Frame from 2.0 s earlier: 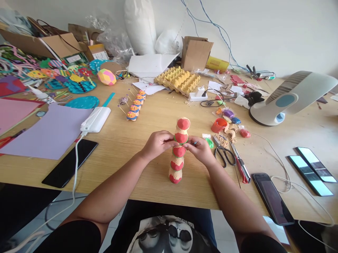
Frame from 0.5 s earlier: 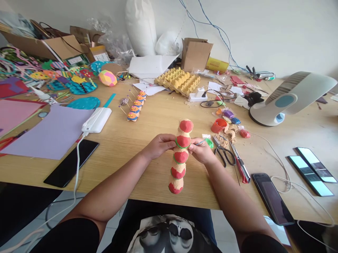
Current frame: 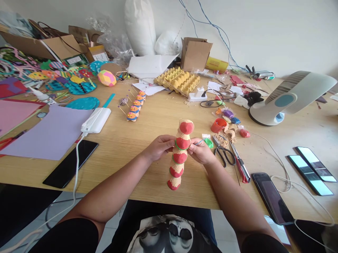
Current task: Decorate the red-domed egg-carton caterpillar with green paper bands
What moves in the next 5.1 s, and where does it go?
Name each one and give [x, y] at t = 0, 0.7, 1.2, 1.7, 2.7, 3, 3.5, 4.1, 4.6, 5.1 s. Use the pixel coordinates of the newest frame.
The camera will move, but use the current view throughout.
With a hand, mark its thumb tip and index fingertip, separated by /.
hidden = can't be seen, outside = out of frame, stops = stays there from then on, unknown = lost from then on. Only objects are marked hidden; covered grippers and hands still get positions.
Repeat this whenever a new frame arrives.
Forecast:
right hand: [190, 146]/[186, 148] [187, 145]/[185, 144] [185, 147]/[184, 145] [184, 144]/[184, 144] [183, 142]/[181, 143] [183, 142]/[181, 143] [183, 144]/[181, 143] [185, 144]/[183, 143] [188, 144]/[185, 145] [191, 143]/[188, 144]

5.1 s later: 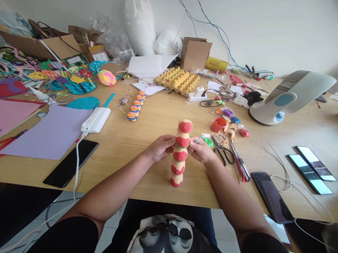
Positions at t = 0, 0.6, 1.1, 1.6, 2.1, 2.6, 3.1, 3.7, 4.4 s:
thin blue sculpting tool: [199, 141] [198, 138] [198, 137] [198, 136] [195, 141] [191, 143] [201, 132] [206, 132] [193, 139]
clear bag of green clay: [208, 142] [208, 142] [208, 142] [208, 142] [208, 142] [208, 142] [205, 141] [201, 139] [191, 146]
left hand: [176, 139]/[178, 143] [175, 137]/[176, 143] [175, 135]/[175, 142] [178, 138]/[180, 139] [179, 138]/[181, 142] [178, 141]/[177, 140] [166, 136]/[170, 133] [174, 134]/[176, 133] [180, 139]/[180, 140]
right hand: [190, 142]/[188, 143] [191, 139]/[192, 146] [188, 141]/[188, 145] [188, 136]/[190, 144] [183, 140]/[188, 147] [183, 143]/[182, 145] [199, 133]/[202, 131] [197, 129]/[195, 131] [195, 140]/[182, 141]

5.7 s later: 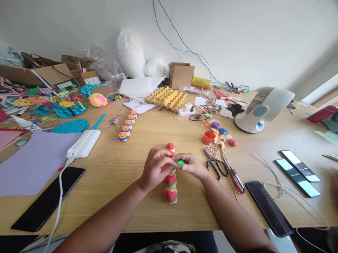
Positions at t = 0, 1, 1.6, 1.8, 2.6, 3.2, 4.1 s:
thin blue sculpting tool: hidden hidden [178, 166] [180, 167] [184, 167] [182, 169] [190, 161]
right hand: [181, 169]/[171, 161] [174, 175]/[171, 158] [173, 166]/[173, 150] [173, 167]/[173, 152] [171, 171]/[179, 173] [179, 162]/[184, 169] [175, 166]/[176, 158]

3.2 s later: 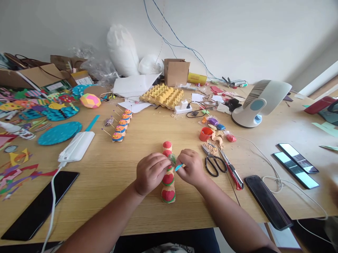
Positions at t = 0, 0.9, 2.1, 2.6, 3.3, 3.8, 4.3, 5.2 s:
thin blue sculpting tool: [178, 167] [187, 159] [184, 153] [183, 150] [180, 153] [187, 149] [182, 158] [188, 159]
clear bag of green clay: [173, 161] [176, 158] [175, 161] [174, 165] [170, 166] [178, 154] [172, 157] [170, 166]
small piece of green clay: hidden hidden hidden hidden hidden [155, 143] [154, 147] [154, 150]
left hand: [168, 164]/[172, 163] [169, 163]/[167, 156] [168, 162]/[172, 159] [171, 165]/[174, 158] [169, 165]/[169, 162] [164, 154]/[157, 143] [163, 156]/[157, 146] [166, 158]/[157, 149]
right hand: [175, 160]/[181, 167] [172, 165]/[172, 156] [172, 162]/[174, 158] [174, 159]/[176, 157] [171, 163]/[172, 161] [177, 151]/[178, 148] [170, 158]/[170, 153] [172, 156]/[174, 158]

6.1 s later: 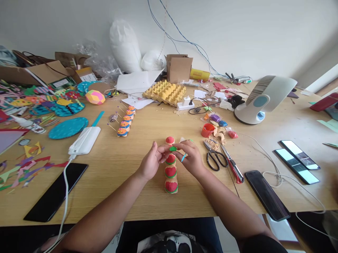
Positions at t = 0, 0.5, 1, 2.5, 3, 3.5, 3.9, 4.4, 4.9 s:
thin blue sculpting tool: [183, 157] [186, 159] [185, 152] [184, 150] [182, 152] stops
left hand: [155, 141]/[175, 151] [162, 144]/[175, 144] [170, 152]/[172, 150] [173, 154]/[175, 148] [171, 152]/[174, 150] [173, 153]/[175, 146] [171, 152]/[173, 151] [171, 152]/[170, 155] [172, 154]/[174, 153]
right hand: [172, 152]/[171, 145] [175, 150]/[173, 148] [173, 152]/[171, 154] [173, 150]/[174, 154] [173, 150]/[174, 155] [174, 149]/[175, 157] [172, 152]/[173, 154] [173, 151]/[177, 161] [173, 152]/[175, 157]

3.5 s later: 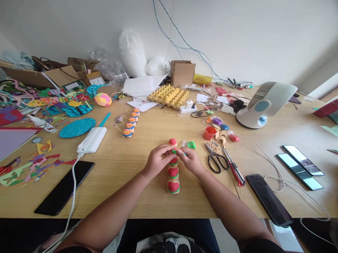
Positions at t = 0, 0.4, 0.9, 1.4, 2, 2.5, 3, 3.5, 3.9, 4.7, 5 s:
left hand: [175, 154]/[177, 148] [174, 153]/[176, 152] [173, 153]/[172, 157] [175, 155]/[176, 154] [174, 154]/[176, 151] [174, 154]/[177, 151] [174, 154]/[177, 149] [173, 153]/[176, 152] [174, 154]/[177, 148] [173, 153]/[176, 151] [174, 154]/[175, 156]

